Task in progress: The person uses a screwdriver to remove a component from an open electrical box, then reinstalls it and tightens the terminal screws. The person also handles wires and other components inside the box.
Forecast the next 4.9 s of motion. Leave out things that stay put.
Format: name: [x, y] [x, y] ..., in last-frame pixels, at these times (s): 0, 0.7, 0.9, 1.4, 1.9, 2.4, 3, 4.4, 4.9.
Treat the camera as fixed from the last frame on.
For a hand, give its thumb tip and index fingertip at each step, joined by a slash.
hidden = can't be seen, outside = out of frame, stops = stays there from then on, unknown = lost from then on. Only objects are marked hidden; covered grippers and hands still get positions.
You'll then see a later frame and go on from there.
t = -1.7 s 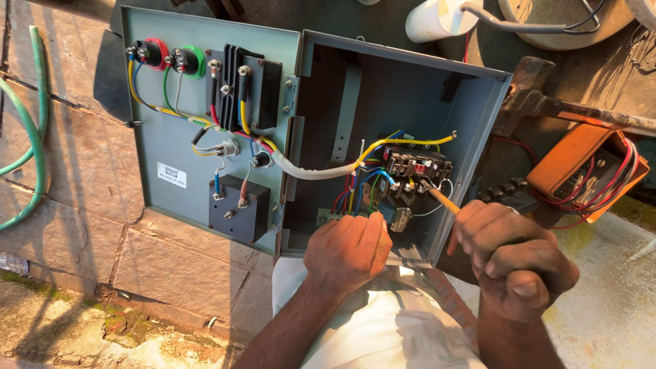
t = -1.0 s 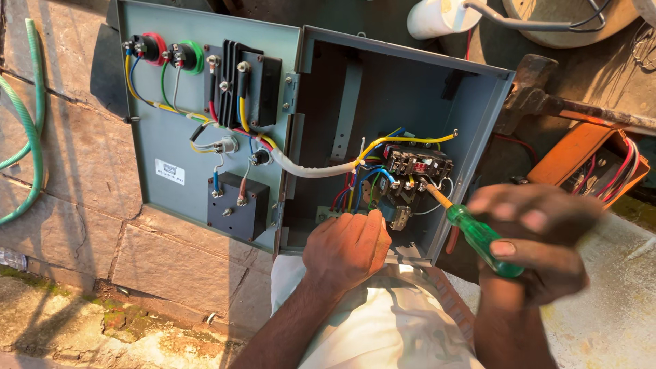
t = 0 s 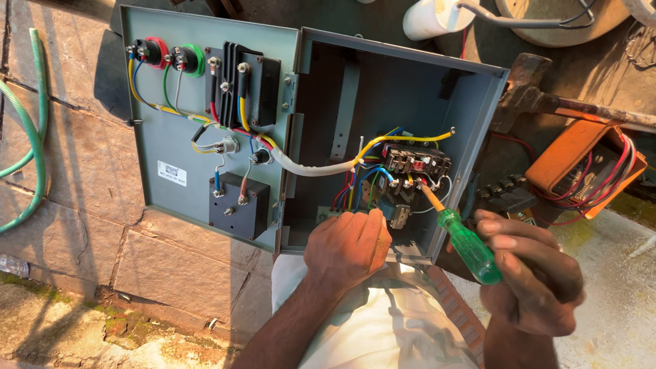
green-handled screwdriver: [455, 228] [469, 239] [460, 227] [445, 213] [437, 197] [440, 209] [459, 245] [417, 285] [465, 282]
left hand: [383, 222]/[377, 213] [383, 223]/[377, 212] [383, 224]/[376, 212] [382, 224]/[375, 211] [383, 227]/[377, 217] [382, 231]/[376, 224] [382, 238]/[377, 234] [360, 285]/[354, 277] [371, 252]/[360, 245]
right hand: [464, 260]/[495, 248] [474, 277]/[520, 267] [457, 255]/[516, 252] [440, 238]/[485, 229] [522, 246]/[483, 248] [518, 289]/[486, 252] [452, 280]/[465, 267] [397, 293]/[431, 310] [461, 315]/[535, 359]

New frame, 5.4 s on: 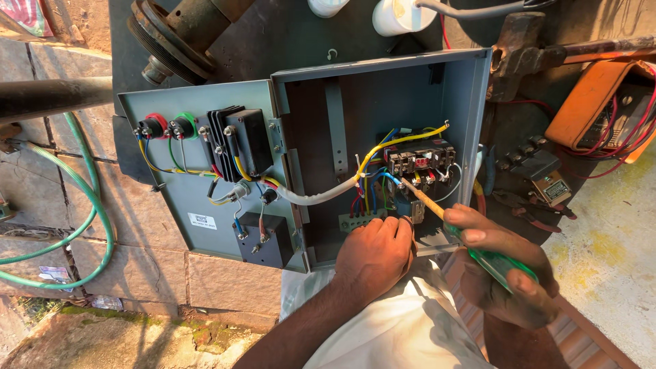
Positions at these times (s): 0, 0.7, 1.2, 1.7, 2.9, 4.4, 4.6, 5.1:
green-handled screwdriver: [461, 236] [446, 222] [428, 237] [443, 239] [396, 289] outside outside outside
left hand: [409, 244]/[401, 230] [406, 249]/[398, 243] [391, 254]/[388, 254] [389, 258]/[387, 259] [387, 267]/[385, 268] [411, 317]/[399, 307] [410, 318]/[402, 309] [409, 321]/[404, 311]
right hand: [471, 270]/[509, 281] [524, 289]/[492, 271] [498, 297]/[481, 293] [521, 284]/[502, 291] [433, 351]/[437, 296] outside outside outside

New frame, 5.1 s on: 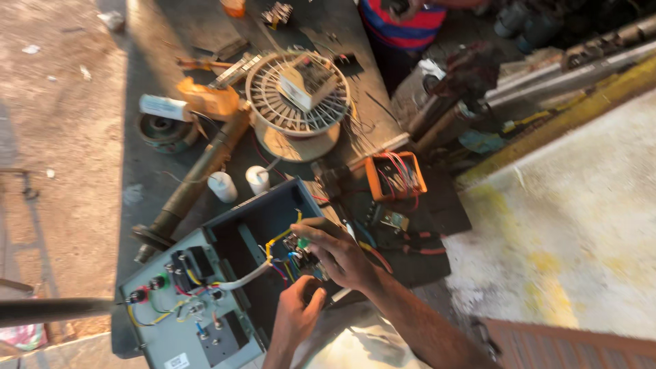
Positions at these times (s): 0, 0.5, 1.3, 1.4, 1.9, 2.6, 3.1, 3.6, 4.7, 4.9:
green-handled screwdriver: [303, 244] [308, 241] [336, 244] [338, 241] [349, 236] [356, 246] [329, 256] [324, 247] [344, 212] [331, 212]
black relay block with red button: [294, 243] [294, 243] [294, 243] [294, 243] [294, 243] [294, 243] [294, 243] [294, 243] [298, 196] [280, 190]
left hand: [323, 290]/[321, 289] [324, 290]/[322, 288] [323, 283]/[322, 281] [325, 281]/[323, 279] [331, 277]/[329, 276] [329, 284]/[326, 282] [316, 297]/[314, 290] [309, 288]/[307, 282] [283, 217]/[279, 209] [260, 210]/[256, 201]
right hand: [313, 245]/[295, 229] [305, 249]/[299, 228] [332, 250]/[334, 237] [336, 249]/[339, 236] [343, 246]/[349, 231] [355, 254]/[363, 237] [331, 263]/[343, 252] [331, 253]/[341, 244] [347, 218]/[352, 208] [337, 219]/[340, 208]

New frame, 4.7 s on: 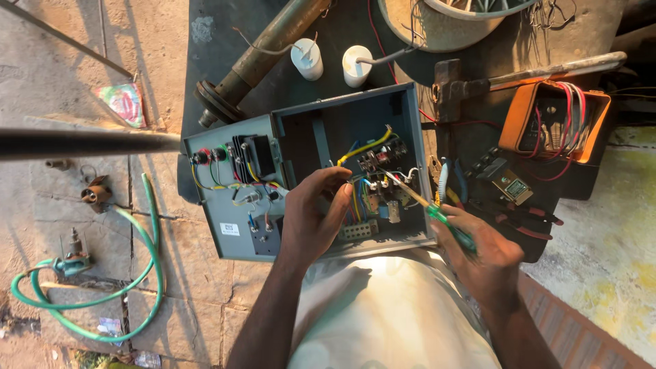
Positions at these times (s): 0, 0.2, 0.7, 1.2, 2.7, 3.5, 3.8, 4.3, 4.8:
green-handled screwdriver: [436, 213] [417, 208] [393, 205] [448, 204] [369, 151] [389, 152] [405, 132] [399, 138] [364, 144]
black relay block with red button: [382, 156] [364, 150] [322, 139] [353, 143] [359, 137] [351, 139] [357, 135] [357, 142] [362, 140]
left hand: [351, 191]/[350, 176] [324, 176]/[322, 159] [293, 163]/[290, 144] [340, 176]/[337, 149] [355, 180]/[342, 150] [358, 192]/[338, 143] [358, 194]/[338, 144] stops
right hand: [436, 224]/[449, 215] [420, 222]/[432, 211] [394, 221]/[406, 210] [456, 218]/[485, 218] [376, 169]/[385, 155] [397, 181]/[408, 182] [420, 148]/[440, 146] [419, 148]/[438, 148] [382, 181]/[400, 174]

